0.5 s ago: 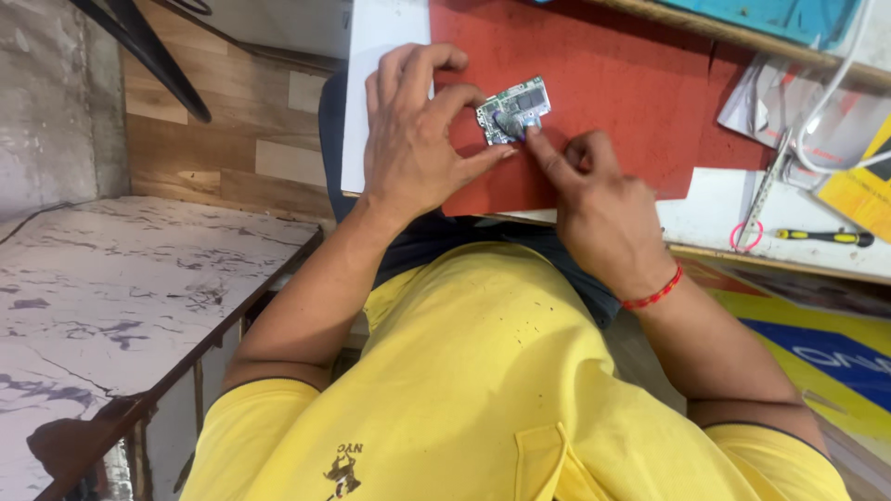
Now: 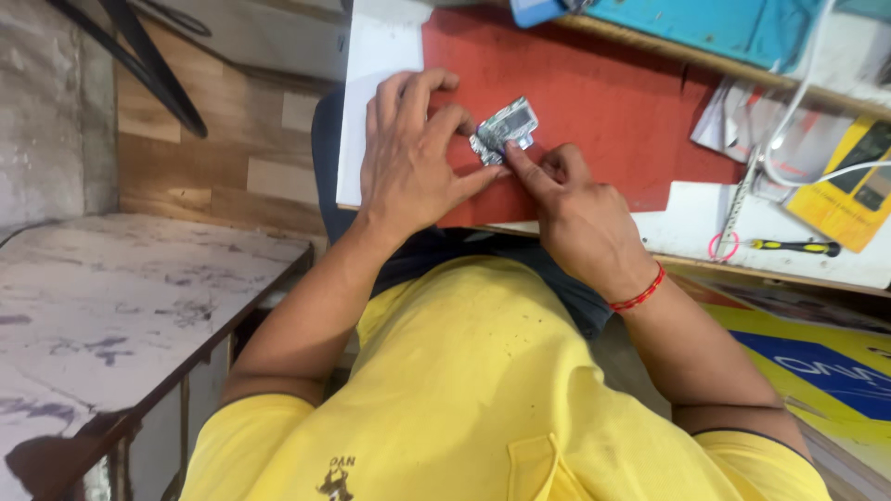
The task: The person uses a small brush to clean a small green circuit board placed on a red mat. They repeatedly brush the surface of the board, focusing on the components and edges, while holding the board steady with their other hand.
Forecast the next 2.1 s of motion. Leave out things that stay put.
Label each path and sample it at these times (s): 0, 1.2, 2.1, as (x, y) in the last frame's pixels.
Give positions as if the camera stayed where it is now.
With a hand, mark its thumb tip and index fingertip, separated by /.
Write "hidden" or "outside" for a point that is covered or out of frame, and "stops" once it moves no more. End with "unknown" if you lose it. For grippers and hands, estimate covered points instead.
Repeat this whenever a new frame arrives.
small grey cleaning wad: (497, 142) (518, 142) (517, 133)
left hand: (497, 174)/(464, 137) (498, 180)/(461, 141) (499, 177)/(469, 113)

